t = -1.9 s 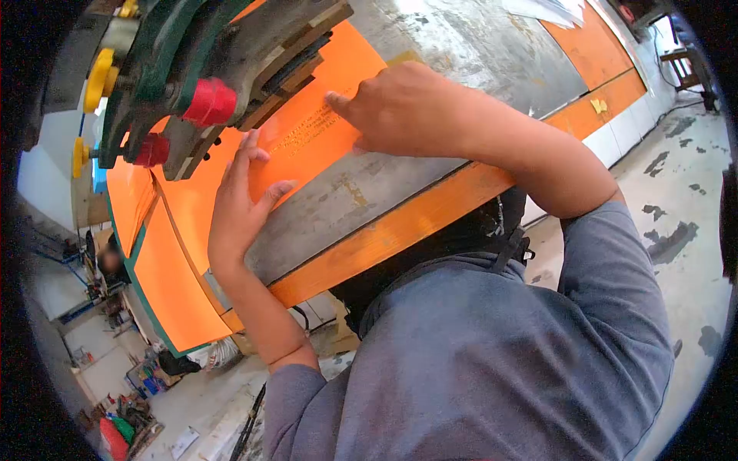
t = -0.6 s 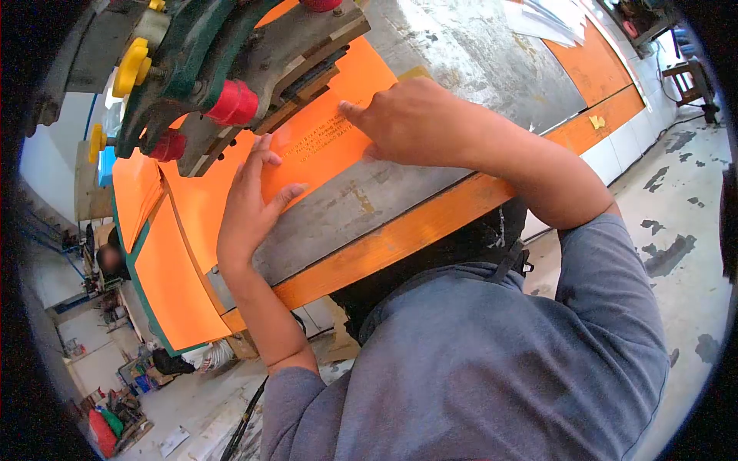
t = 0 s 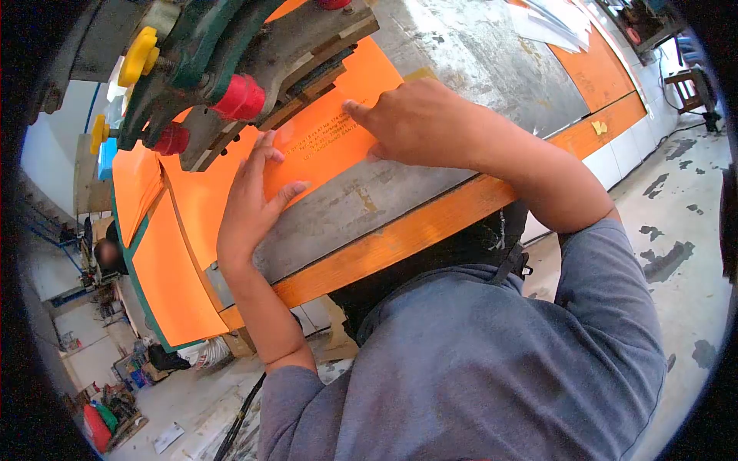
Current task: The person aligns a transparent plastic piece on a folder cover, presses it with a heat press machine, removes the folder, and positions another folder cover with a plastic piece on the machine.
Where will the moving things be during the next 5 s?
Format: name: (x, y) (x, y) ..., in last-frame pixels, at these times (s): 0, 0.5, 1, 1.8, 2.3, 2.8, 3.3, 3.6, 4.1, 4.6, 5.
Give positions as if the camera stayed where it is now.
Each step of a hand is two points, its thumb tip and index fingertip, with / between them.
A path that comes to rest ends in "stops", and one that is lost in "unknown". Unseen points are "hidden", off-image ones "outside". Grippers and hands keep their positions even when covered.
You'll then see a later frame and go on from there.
left hand: (304, 184)/(276, 152) (305, 184)/(269, 133) (305, 185)/(270, 140) (303, 189)/(274, 162) (294, 213)/(267, 180) (287, 231)/(260, 206) (296, 215)/(268, 199) (297, 215)/(270, 199) (290, 210)/(268, 199) stops
right hand: (376, 156)/(363, 107) (380, 152)/(352, 103) (377, 153)/(352, 103) (376, 153)/(349, 101) (379, 159)/(363, 122) (379, 181)/(366, 149) (371, 171)/(367, 148) stops

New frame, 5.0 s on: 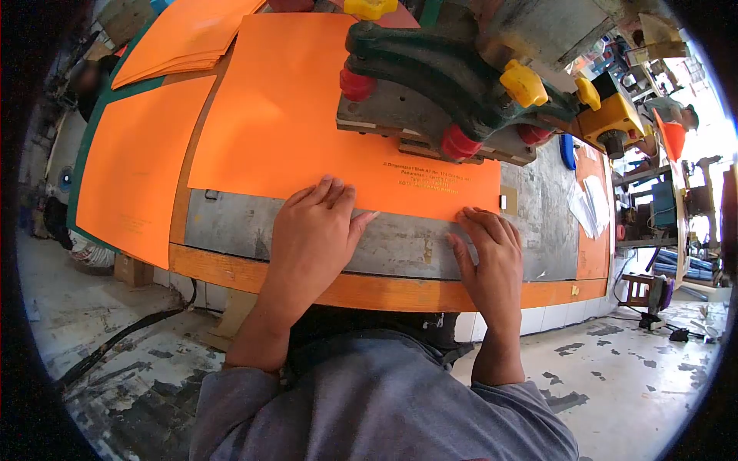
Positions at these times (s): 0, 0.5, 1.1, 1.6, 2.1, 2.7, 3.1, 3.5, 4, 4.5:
orange folder cover with clear window: (324, 115) (324, 115) (324, 115) (324, 115) (324, 115) (324, 115) (331, 126) (336, 124) (351, 193) (351, 199)
clear plastic offcut strip: hidden hidden hidden hidden hidden hidden hidden hidden (423, 238) (452, 213)
left hand: (370, 216)/(349, 187) (367, 213)/(348, 187) (365, 215)/(350, 188) (365, 213)/(350, 189) (364, 212)/(349, 188) (355, 222)/(356, 194) (341, 215)/(351, 195) (340, 196)/(352, 182) (340, 279)/(341, 263) (441, 222)/(445, 194)
right hand: (453, 238)/(464, 219) (453, 239)/(465, 219) (453, 239)/(465, 219) (454, 239)/(465, 219) (454, 238)/(464, 218) (457, 238)/(465, 218) (464, 233)/(467, 219) (468, 230)/(460, 203) (466, 291)/(467, 269) (446, 264)/(454, 252)

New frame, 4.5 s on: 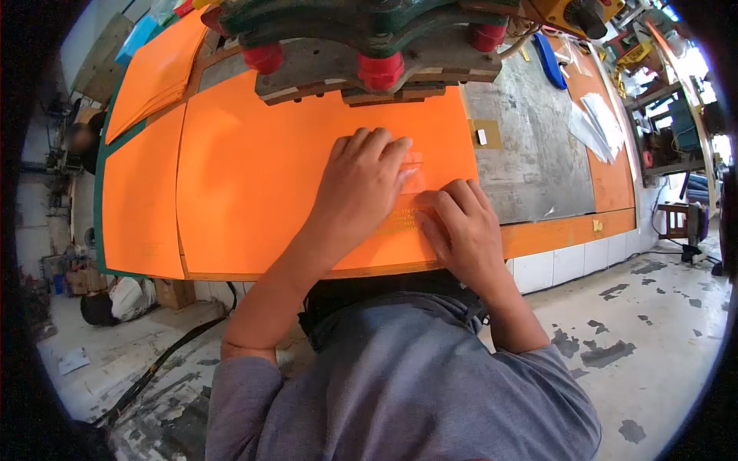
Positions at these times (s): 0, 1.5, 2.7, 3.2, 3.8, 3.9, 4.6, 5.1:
clear plastic offcut strip: (417, 161) (346, 212) (456, 206) (363, 221) (411, 212) (413, 211) (420, 207) (406, 243)
left hand: (407, 173)/(404, 143) (327, 207)/(320, 154) (368, 249)/(366, 218) (365, 228)/(354, 188) (350, 218)/(341, 192) (351, 220)/(343, 195) (357, 237)/(350, 212) (372, 249)/(373, 209)
right hand: (424, 217)/(427, 202) (348, 278)/(346, 266) (507, 241)/(497, 231) (370, 223)/(381, 210) (416, 209)/(428, 202) (419, 207)/(429, 201) (427, 199)/(432, 189) (413, 233)/(425, 232)

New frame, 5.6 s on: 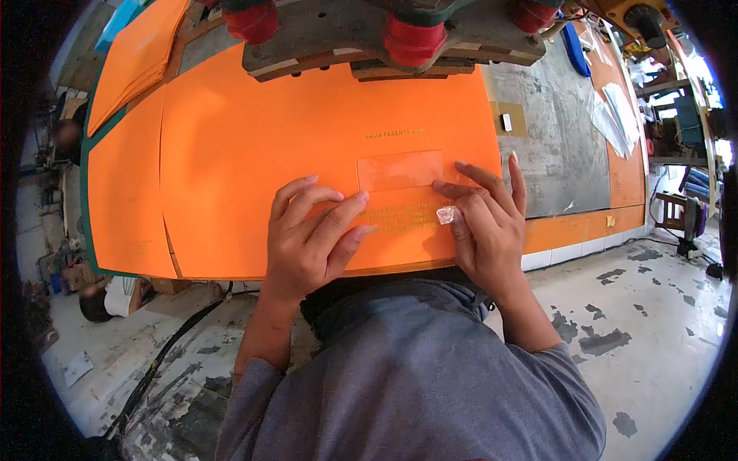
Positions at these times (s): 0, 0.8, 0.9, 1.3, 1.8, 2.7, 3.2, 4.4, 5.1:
clear plastic offcut strip: (446, 216) (450, 210) (449, 210) (448, 221) (445, 224) (446, 213) (450, 212) (438, 218) (432, 207)
left hand: (369, 227)/(362, 195) (363, 214)/(346, 163) (367, 212)/(350, 159) (370, 227)/(358, 197) (375, 235)/(371, 190) (378, 233)/(372, 194) (376, 231)/(370, 197) (375, 231)/(374, 193) (366, 218)/(361, 196)
right hand: (452, 210)/(451, 199) (448, 206)/(454, 201) (448, 206)/(454, 199) (443, 214)/(451, 206) (443, 217)/(451, 206) (448, 211)/(454, 200) (448, 210)/(460, 211) (435, 217)/(438, 198) (436, 205)/(438, 188)

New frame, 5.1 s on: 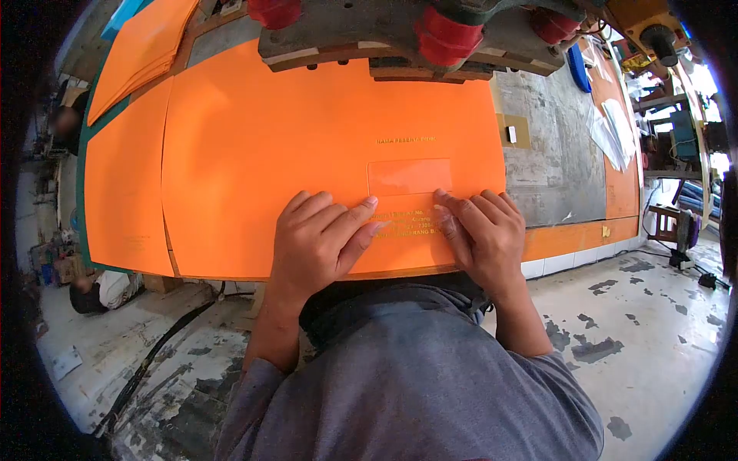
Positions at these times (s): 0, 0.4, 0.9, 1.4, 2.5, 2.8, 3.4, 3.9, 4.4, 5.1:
clear plastic offcut strip: (439, 213) (450, 203) (448, 207) (444, 220) (446, 226) (445, 219) stops
left hand: (375, 222)/(372, 200) (372, 219)/(367, 200) (378, 231)/(375, 197) (382, 232)/(382, 194) (377, 225)/(372, 198) (368, 212)/(365, 192) (376, 214)/(369, 177) (380, 235)/(378, 201) (386, 237)/(381, 193) (383, 235)/(373, 205)

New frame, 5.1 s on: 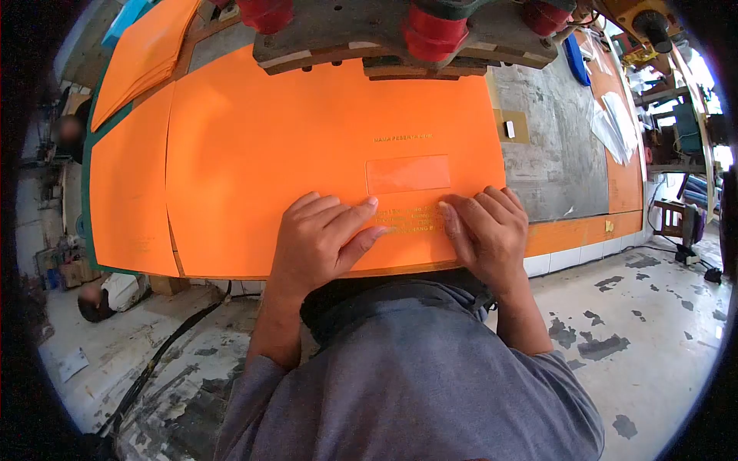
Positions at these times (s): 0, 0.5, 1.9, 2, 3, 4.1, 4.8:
left hand: (382, 233)/(371, 203) (383, 237)/(369, 208) (381, 230)/(373, 198) (381, 230)/(372, 199) (383, 225)/(375, 206) (388, 210)/(371, 195) (365, 194)/(364, 183)
right hand: (447, 208)/(450, 196) (442, 210)/(440, 189) (433, 201)/(436, 155) (435, 198)/(439, 154) (421, 213)/(406, 177) (479, 187)/(459, 151) (464, 207)/(447, 171)

